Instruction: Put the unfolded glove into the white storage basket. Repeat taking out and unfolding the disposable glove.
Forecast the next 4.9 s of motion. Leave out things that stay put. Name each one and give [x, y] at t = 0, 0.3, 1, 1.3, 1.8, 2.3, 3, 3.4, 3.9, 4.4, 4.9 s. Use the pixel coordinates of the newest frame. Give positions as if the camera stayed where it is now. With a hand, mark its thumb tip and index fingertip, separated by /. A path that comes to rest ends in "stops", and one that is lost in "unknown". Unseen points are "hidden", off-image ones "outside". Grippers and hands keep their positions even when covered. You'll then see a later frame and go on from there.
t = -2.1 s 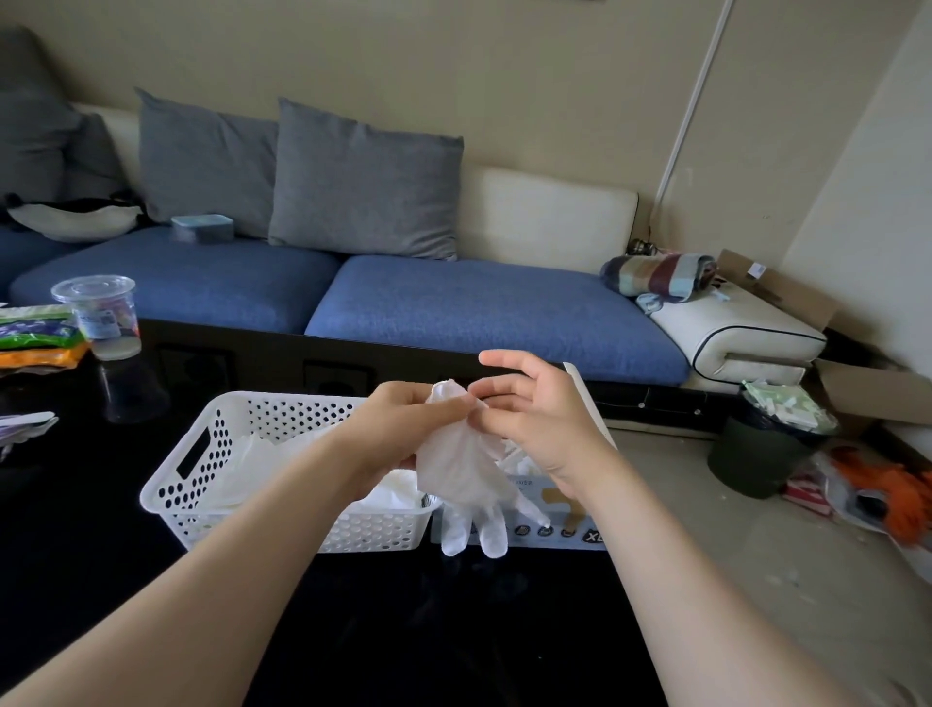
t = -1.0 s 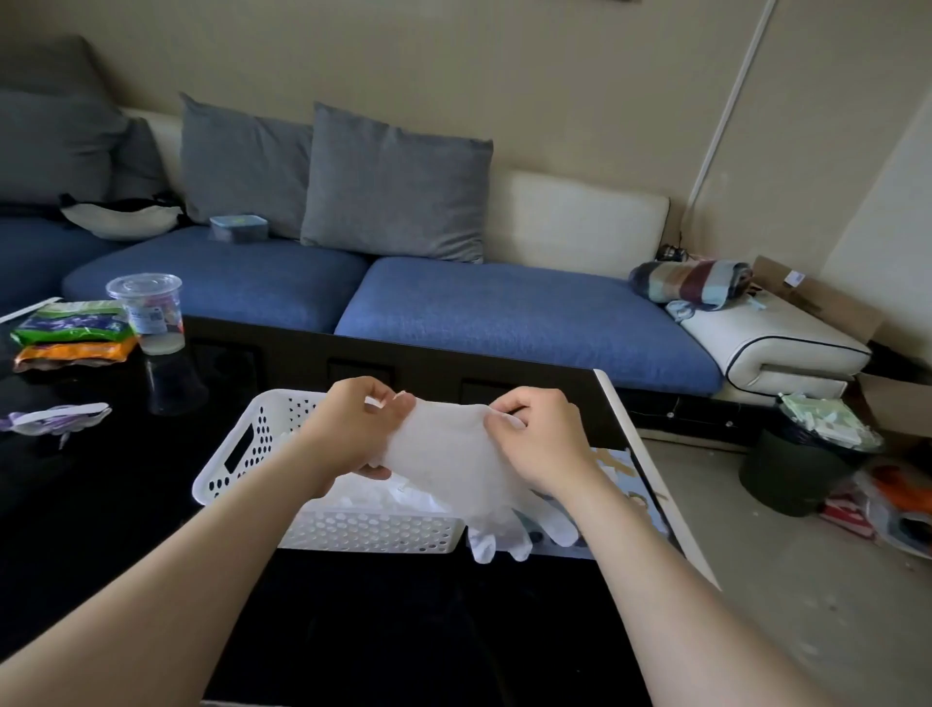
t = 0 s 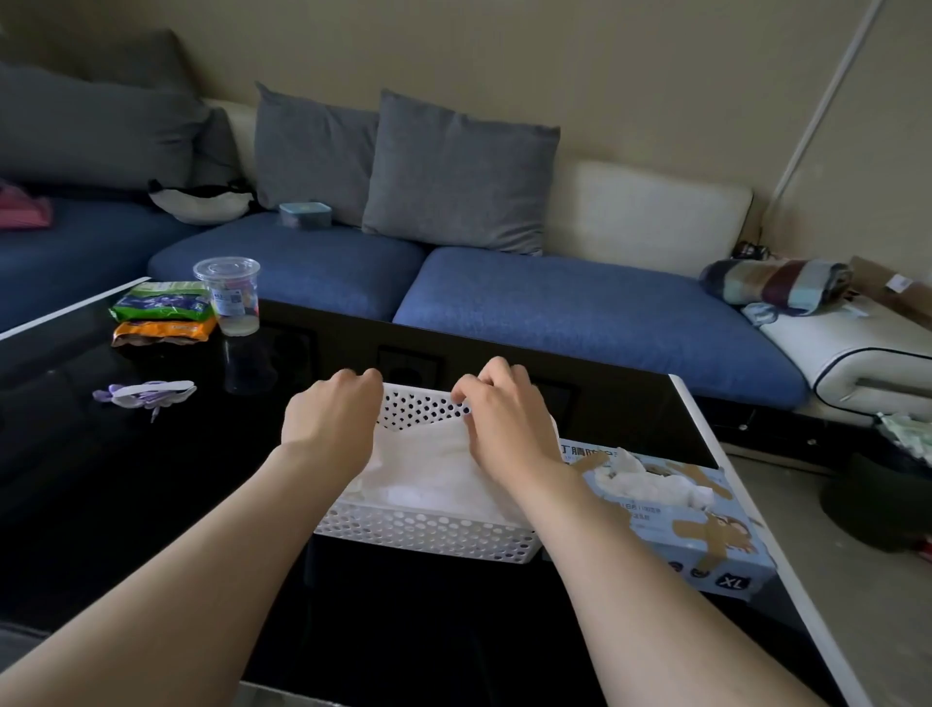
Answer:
white disposable glove: [430, 466] [440, 466] [554, 500] stops
white disposable glove: hidden hidden hidden [632, 480] [641, 474] [658, 414] [660, 422] [616, 435] [653, 422] [666, 440] [669, 444]
left hand: [354, 417]/[361, 399] [416, 478]/[411, 448] [490, 428]/[486, 435] [590, 481]/[590, 458] [609, 514]/[615, 481] [598, 521]/[619, 492] [604, 406]/[595, 425] [588, 379]/[562, 366] [578, 377]/[594, 389] [581, 358]/[591, 379] [573, 360]/[580, 379]
right hand: [478, 413]/[458, 393] [459, 508]/[469, 453] [597, 430]/[579, 408] [682, 488]/[661, 461] [653, 455]/[646, 465] [689, 374]/[682, 397] [688, 411]/[686, 392] [607, 421]/[605, 406] [690, 393]/[648, 415] [661, 371]/[665, 364] [636, 412]/[645, 428]

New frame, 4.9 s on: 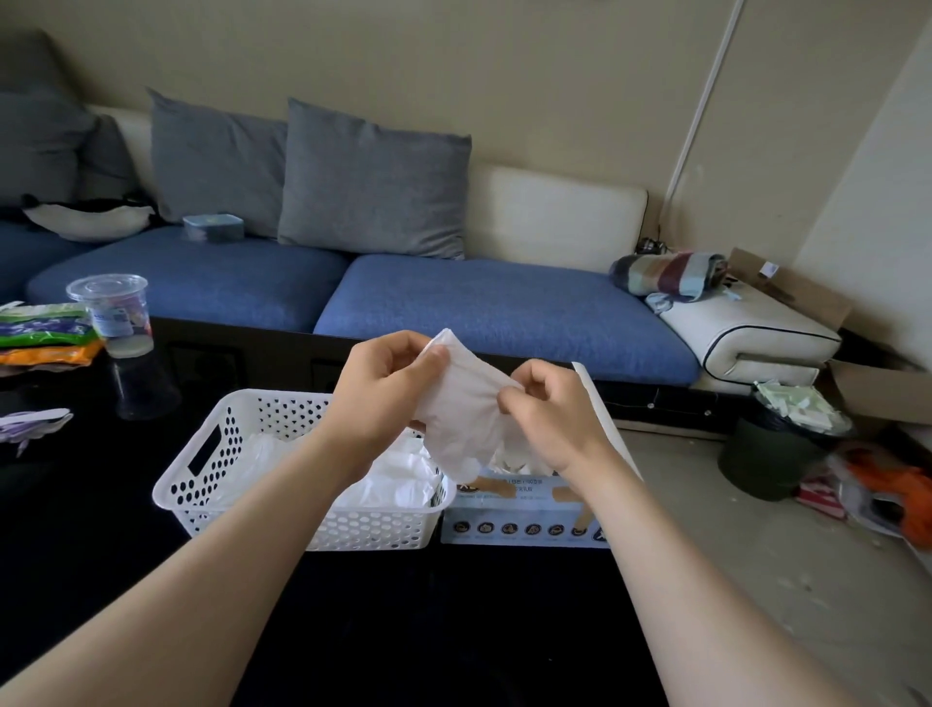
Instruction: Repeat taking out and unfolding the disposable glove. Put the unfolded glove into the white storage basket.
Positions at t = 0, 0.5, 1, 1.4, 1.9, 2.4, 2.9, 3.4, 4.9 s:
white disposable glove: [469, 411] [490, 447] [363, 453] [287, 451] [274, 464] [336, 459] stops
white disposable glove: hidden hidden hidden hidden hidden hidden [518, 452] [522, 447] [503, 427]
left hand: [438, 351]/[448, 368] [442, 352]/[444, 375] [335, 386]/[330, 402] [271, 398]/[256, 408] [264, 441]/[296, 427] [350, 413]/[348, 425] [496, 484]/[489, 453] [492, 498]/[507, 460] [511, 497]/[488, 406]
right hand: [500, 394]/[509, 407] [498, 405]/[501, 407] [436, 412]/[426, 392] [382, 405]/[369, 391] [343, 451]/[360, 468] [470, 406]/[453, 393] [555, 456]/[533, 438] [541, 414]/[533, 434] [547, 387]/[543, 379]

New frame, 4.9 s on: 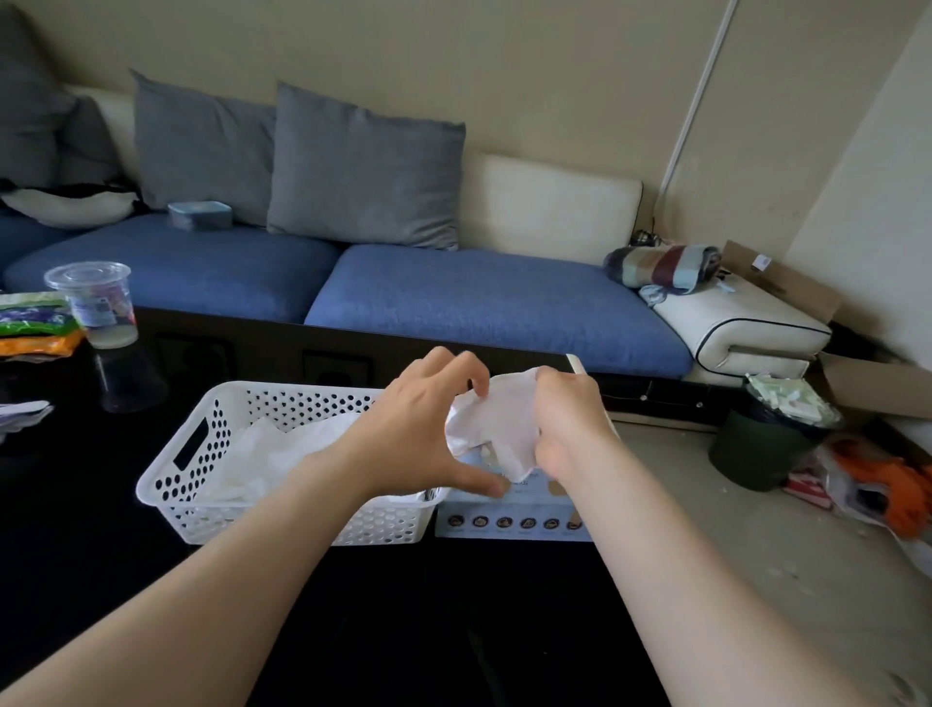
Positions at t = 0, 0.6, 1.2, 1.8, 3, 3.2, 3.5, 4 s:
white disposable glove: [498, 420] [435, 404] [441, 398] [444, 453] [316, 453] [299, 450] [312, 456] [312, 456]
left hand: [507, 491]/[483, 399] [453, 320]/[444, 358] [413, 320]/[424, 339] [442, 366]/[449, 378] [268, 409]/[256, 422] [253, 403]/[240, 411] [259, 415]/[269, 389] [322, 468]/[316, 433]
right hand: [543, 379]/[539, 372] [493, 397]/[492, 331] [483, 335]/[469, 361] [451, 346]/[436, 371] [421, 384]/[430, 408] [398, 383]/[401, 396] [371, 401]/[358, 381] [402, 448]/[372, 427]

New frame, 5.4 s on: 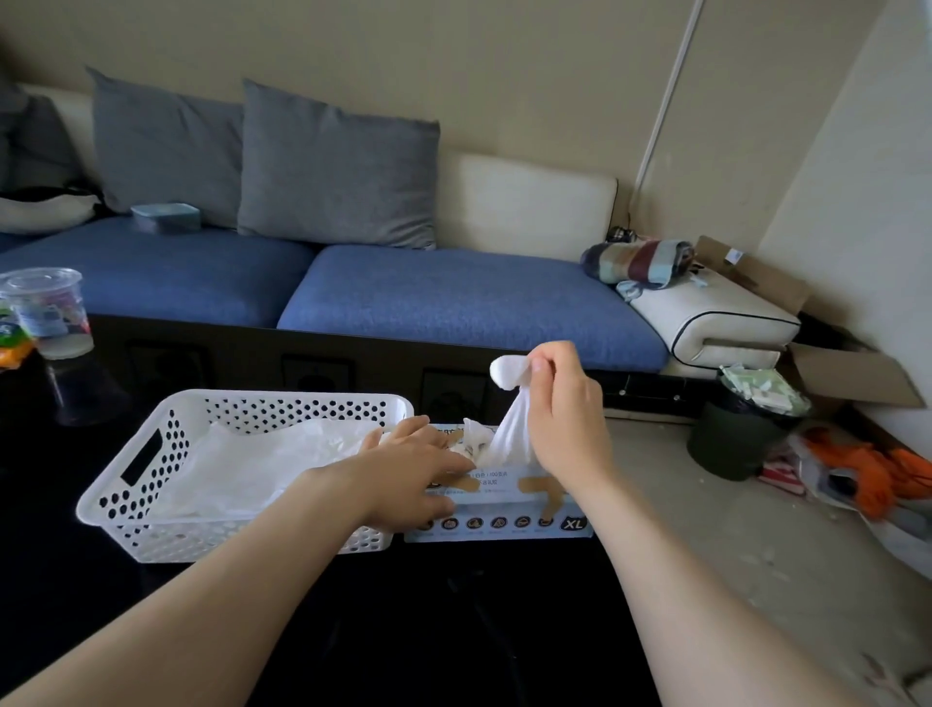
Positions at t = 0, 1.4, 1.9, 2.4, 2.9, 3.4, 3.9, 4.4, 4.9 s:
white disposable glove: [511, 415] [345, 401] [397, 382] [386, 430] [452, 477] [355, 466] [231, 445] [228, 466] [228, 466]
left hand: [458, 500]/[478, 461] [357, 377]/[367, 377] [403, 391]/[374, 412] [423, 363]/[440, 385] [409, 367]/[431, 399] [323, 394]/[317, 419] [242, 392]/[233, 395] [180, 439]/[201, 403] [281, 494]/[272, 452]
right hand: [544, 361]/[533, 370] [423, 449]/[383, 404] [456, 337]/[449, 363] [406, 358]/[420, 357] [446, 408]/[452, 430] [419, 391]/[407, 394] [346, 382]/[347, 373] [311, 419]/[289, 402] [325, 507]/[315, 447]

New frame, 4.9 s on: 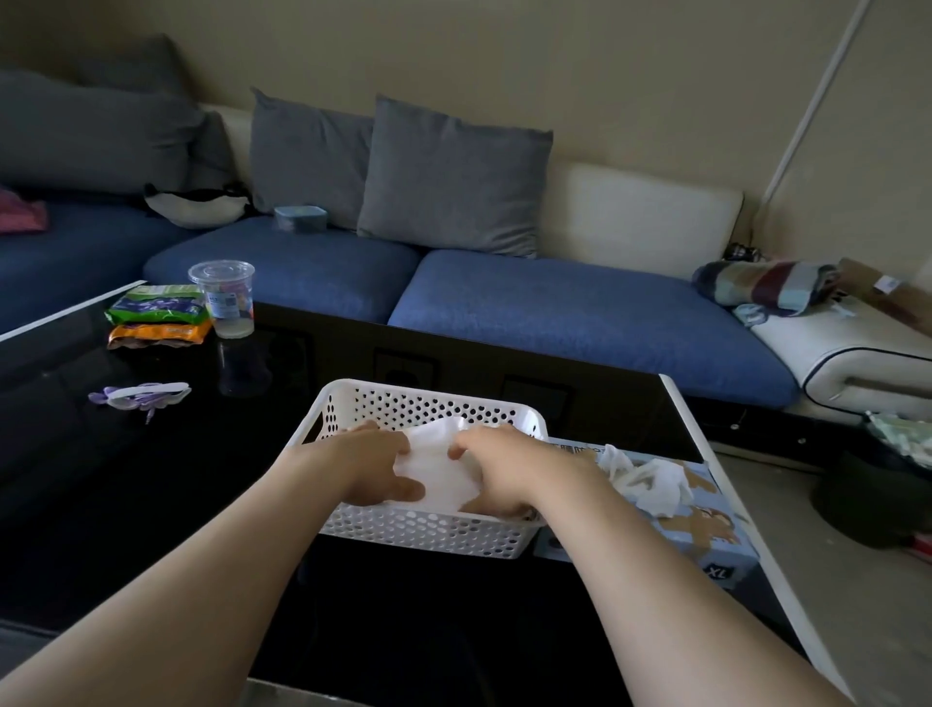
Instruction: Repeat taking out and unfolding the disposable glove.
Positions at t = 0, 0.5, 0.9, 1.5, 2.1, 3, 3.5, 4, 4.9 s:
white disposable glove: [648, 481] [648, 481] [648, 481] [669, 488] [690, 411] [611, 408] [562, 411] [576, 423] [536, 474]
left hand: [423, 489]/[409, 446] [454, 432]/[447, 426] [588, 496]/[585, 464] [584, 526]/[604, 492] [628, 487]/[615, 469] [602, 397]/[578, 410] [522, 364]/[547, 376] [529, 376]/[555, 390] [482, 366]/[471, 405]
right hand: [464, 508]/[451, 448] [515, 422]/[504, 425] [656, 478]/[640, 454] [626, 430]/[624, 448] [713, 337]/[691, 368] [606, 403]/[598, 376] [580, 408]/[584, 418] [594, 393]/[615, 428] [529, 447]/[544, 458]

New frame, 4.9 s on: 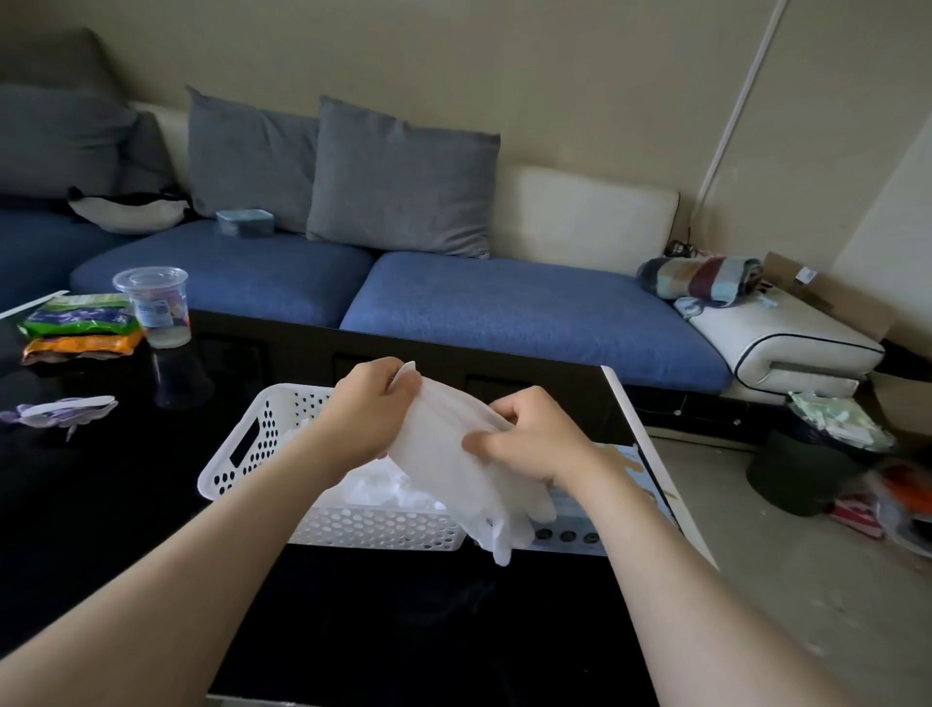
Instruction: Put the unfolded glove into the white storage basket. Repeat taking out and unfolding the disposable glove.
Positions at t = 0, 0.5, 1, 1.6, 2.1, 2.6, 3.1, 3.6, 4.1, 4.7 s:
white disposable glove: [463, 464] [409, 451] [357, 463] [338, 461] stops
white disposable glove: hidden hidden hidden hidden hidden [558, 459] [586, 433] [569, 396] [553, 413] [541, 404]
left hand: [414, 364]/[405, 402] [350, 380]/[350, 397] [304, 411]/[285, 408] [376, 475]/[370, 445] [407, 432]/[395, 438] [524, 475]/[522, 451] [548, 493]/[554, 439] [584, 434]/[541, 441] [550, 401]/[534, 415] [509, 390]/[512, 391]
right hand: [462, 439]/[477, 450] [445, 402]/[450, 415] [410, 417]/[425, 421] [411, 507]/[391, 453] [432, 428]/[429, 426] [599, 459]/[579, 440] [613, 387]/[606, 405] [607, 355]/[599, 388] [593, 357]/[586, 363] [585, 373]/[576, 379]

